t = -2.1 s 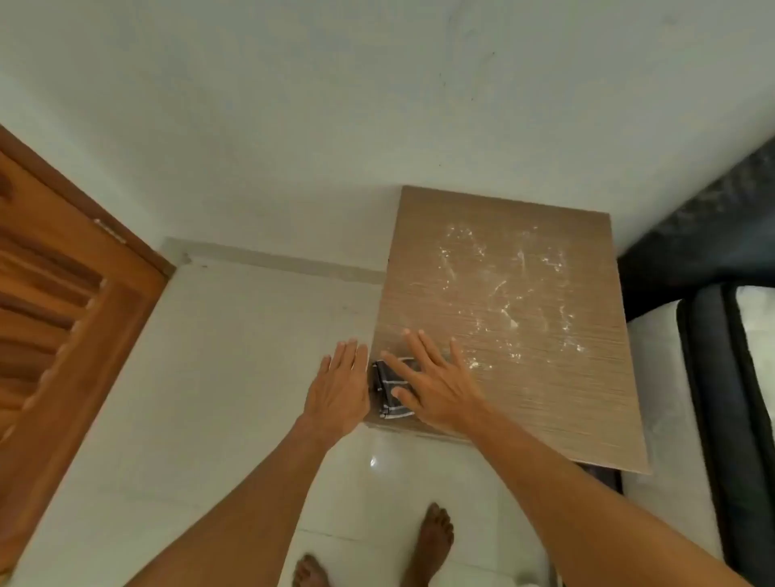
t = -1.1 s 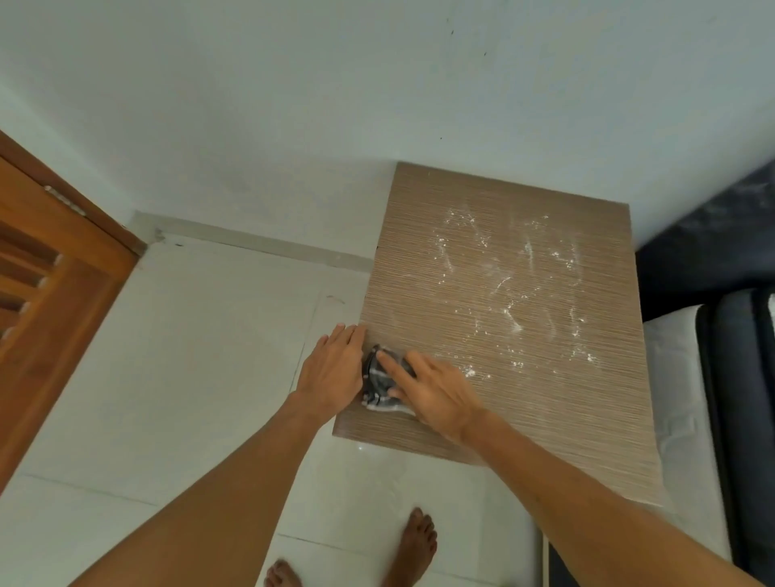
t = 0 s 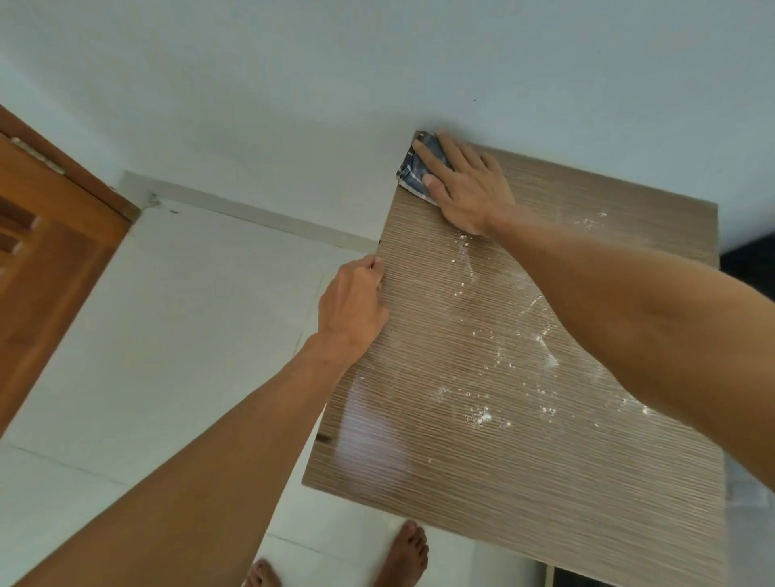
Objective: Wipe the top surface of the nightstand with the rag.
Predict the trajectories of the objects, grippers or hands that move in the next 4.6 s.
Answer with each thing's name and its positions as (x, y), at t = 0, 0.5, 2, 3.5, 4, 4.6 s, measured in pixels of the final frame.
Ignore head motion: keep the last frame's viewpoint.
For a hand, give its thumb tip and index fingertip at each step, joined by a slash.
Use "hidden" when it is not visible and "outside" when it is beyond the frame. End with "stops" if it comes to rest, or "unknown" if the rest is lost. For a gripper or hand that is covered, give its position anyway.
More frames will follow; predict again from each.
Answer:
gray plaid rag: (423, 168) (395, 266) (443, 441) (468, 285) (417, 435) (516, 422)
left hand: (371, 283)/(379, 269) (338, 283)/(353, 273) (405, 320)/(404, 319) (419, 284)/(423, 245) (421, 308)/(424, 272) (467, 329)/(464, 286)
right hand: (428, 174)/(421, 141) (391, 280)/(392, 237) (476, 450)/(427, 395) (463, 296)/(470, 253) (408, 454)/(411, 399) (519, 448)/(509, 395)

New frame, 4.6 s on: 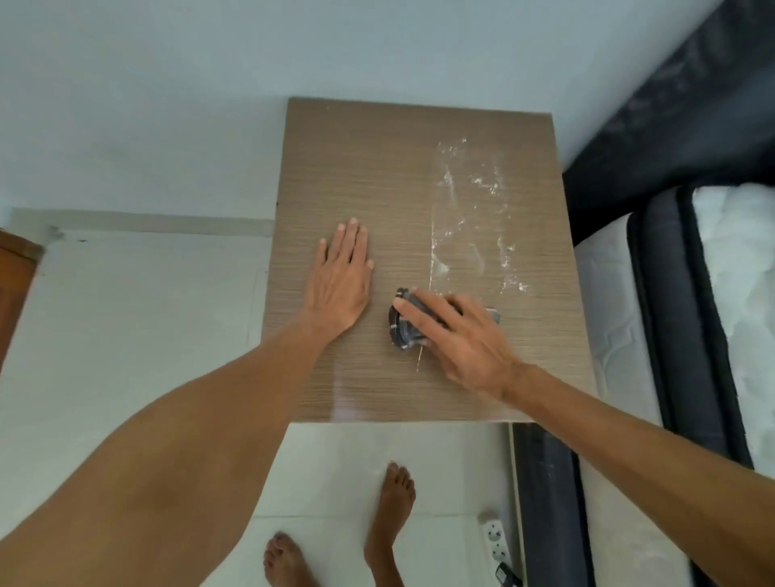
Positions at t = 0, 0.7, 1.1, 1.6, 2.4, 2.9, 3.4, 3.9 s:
gray plaid rag: (418, 320) (434, 134) (422, 187) (407, 305) (425, 425) (510, 198) (492, 130) (481, 219)
left hand: (367, 259)/(359, 225) (388, 238)/(378, 207) (388, 239)/(379, 208) (367, 261)/(361, 230) (404, 307)/(398, 269) (453, 247)/(441, 215) stops
right hand: (430, 343)/(405, 297) (429, 143)/(428, 112) (418, 205)/(418, 169) (402, 328)/(404, 285) (460, 449)/(409, 407) (529, 226)/(502, 178) (487, 142)/(486, 111) (482, 230)/(479, 198)

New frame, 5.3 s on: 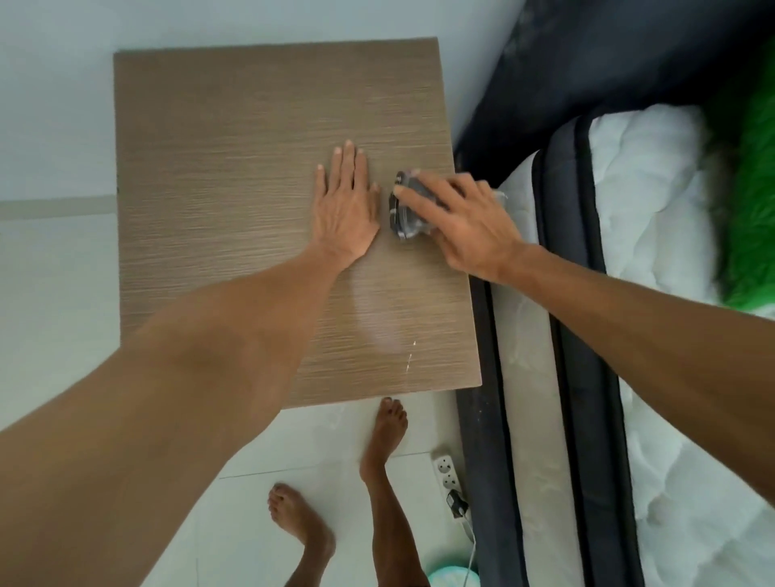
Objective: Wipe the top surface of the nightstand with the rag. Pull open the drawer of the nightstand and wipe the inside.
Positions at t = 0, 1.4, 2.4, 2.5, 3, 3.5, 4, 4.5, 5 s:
gray plaid rag: (415, 206) (391, 217) (361, 417) (358, 439) (369, 446) (265, 452) (206, 440) (209, 419) (333, 406)
top wood-grain drawer: hidden hidden (308, 438) (308, 438) (308, 438) (304, 426) (292, 451) (299, 457) (306, 449)
left hand: (372, 183)/(357, 151) (353, 209)/(347, 171) (305, 395)/(304, 351) (305, 409)/(302, 365) (234, 478)/(237, 442) (183, 450)/(167, 411) (167, 464)/(168, 419) (181, 466)/(179, 425) (287, 456)/(287, 409)
right hand: (439, 236)/(405, 187) (388, 232)/(391, 193) (377, 446)/(357, 406) (381, 464)/(352, 422) (379, 469)/(381, 423) (281, 472)/(271, 434) (229, 461)/(212, 425) (237, 442)/(213, 406) (358, 435)/(339, 392)

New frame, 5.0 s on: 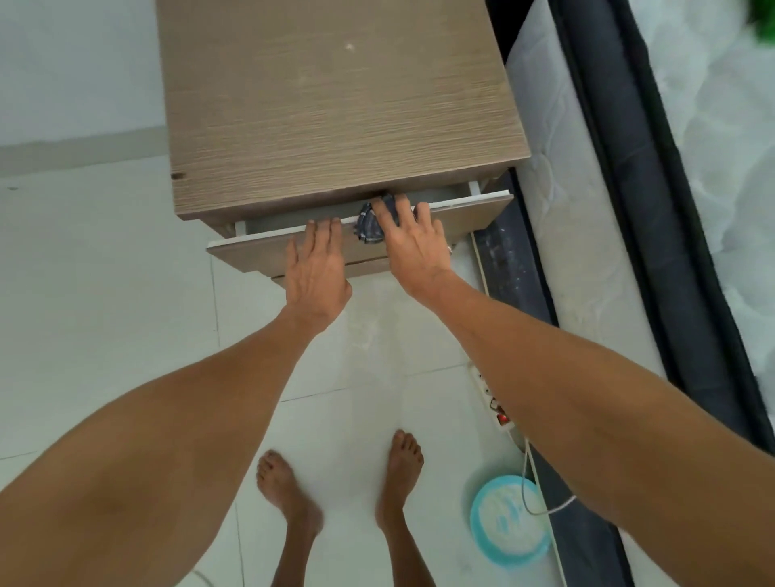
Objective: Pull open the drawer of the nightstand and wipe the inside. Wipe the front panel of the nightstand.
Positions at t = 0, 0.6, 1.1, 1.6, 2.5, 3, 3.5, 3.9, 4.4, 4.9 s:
gray plaid rag: (378, 220) (497, 199) (480, 296) (415, 284) (491, 231) (427, 216) (277, 236) (259, 256) (397, 230) (487, 208)
left hand: (335, 277)/(334, 220) (335, 282)/(332, 221) (274, 298)/(277, 244) (260, 301)/(260, 256) (229, 251)/(217, 225) (214, 258)/(218, 222) (213, 268)/(212, 228) (212, 266)/(206, 231) (285, 251)/(292, 231) (300, 243)/(305, 219)
right hand: (405, 255)/(384, 201) (512, 234)/(506, 180) (479, 289)/(495, 274) (417, 263)/(415, 253) (488, 231)/(493, 221) (420, 226)/(462, 212) (267, 247)/(289, 222) (260, 269)/(227, 264) (400, 242)/(414, 224) (477, 218)/(511, 201)

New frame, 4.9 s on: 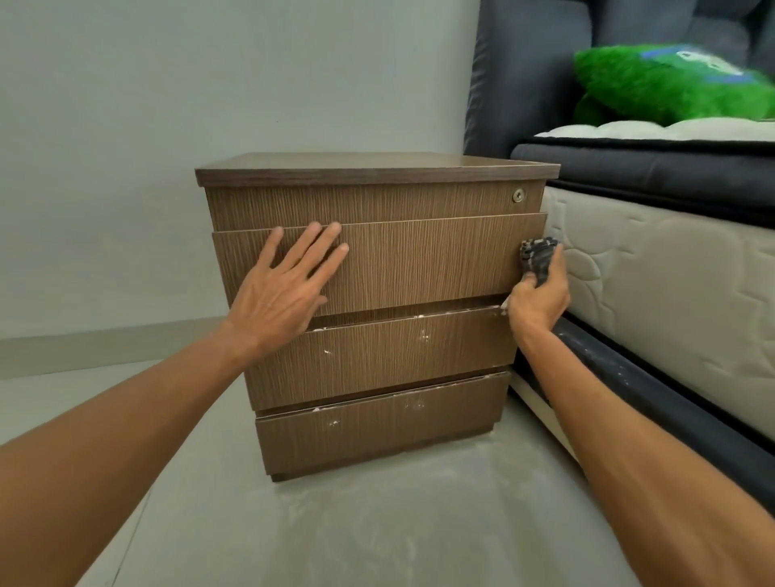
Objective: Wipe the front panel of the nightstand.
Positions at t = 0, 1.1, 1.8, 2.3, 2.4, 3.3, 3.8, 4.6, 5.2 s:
gray plaid rag: (535, 264) (459, 323) (256, 353) (379, 335) (411, 330) (569, 346) (464, 333) (273, 397) (503, 404)
middle wood-grain drawer: (387, 356) (385, 356) (401, 364) (390, 367) stops
left hand: (319, 299)/(335, 241) (238, 365)/(243, 340) (227, 363)/(225, 354) (302, 355)/(314, 337) (315, 356)/(325, 337) (274, 360)/(286, 339) (238, 366)/(258, 339) (238, 358)/(258, 336) (240, 403)/(236, 378)
right hand: (528, 278)/(558, 249) (457, 338)/(478, 300) (279, 368)/(240, 326) (389, 350)/(372, 307) (423, 346)/(406, 304) (565, 354)/(581, 336) (457, 341)/(481, 323) (291, 425)/(283, 394) (497, 400)/(524, 394)

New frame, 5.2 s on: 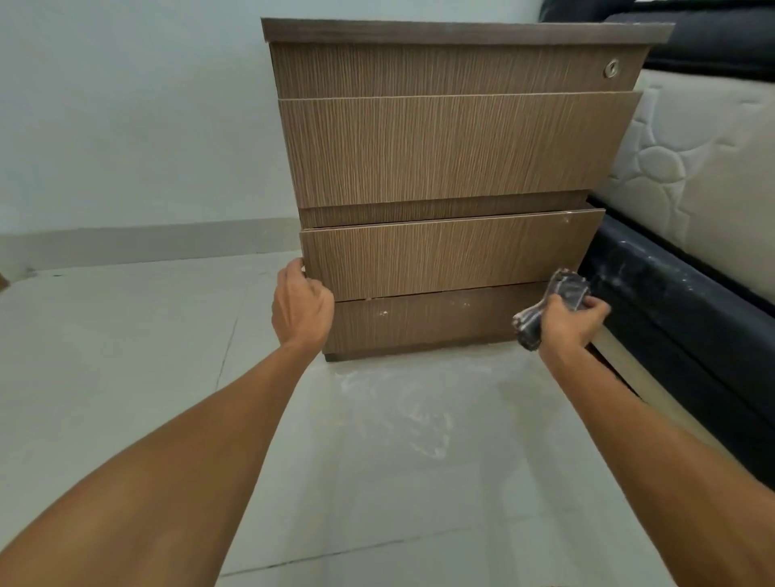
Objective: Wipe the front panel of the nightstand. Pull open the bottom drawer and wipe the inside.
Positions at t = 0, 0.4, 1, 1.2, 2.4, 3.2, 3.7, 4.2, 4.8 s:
gray plaid rag: (552, 305) (533, 267) (349, 323) (345, 355) (388, 356) (348, 308) (409, 310) (506, 302) (585, 345)
left hand: (306, 280)/(299, 259) (301, 283)/(302, 266) (305, 258)/(310, 276) (314, 256)/(307, 271) (320, 312)/(318, 294) (320, 312)/(320, 312) (354, 308)/(356, 308) (375, 309)/(372, 310) (377, 307)/(373, 306)
right hand: (546, 301)/(576, 296) (546, 266)/(572, 276) (353, 308)/(376, 311) (339, 345)/(358, 335) (386, 346)/(398, 329) (355, 326)/(346, 290) (407, 320)/(417, 293) (505, 314)/(511, 286) (586, 335)/(597, 329)

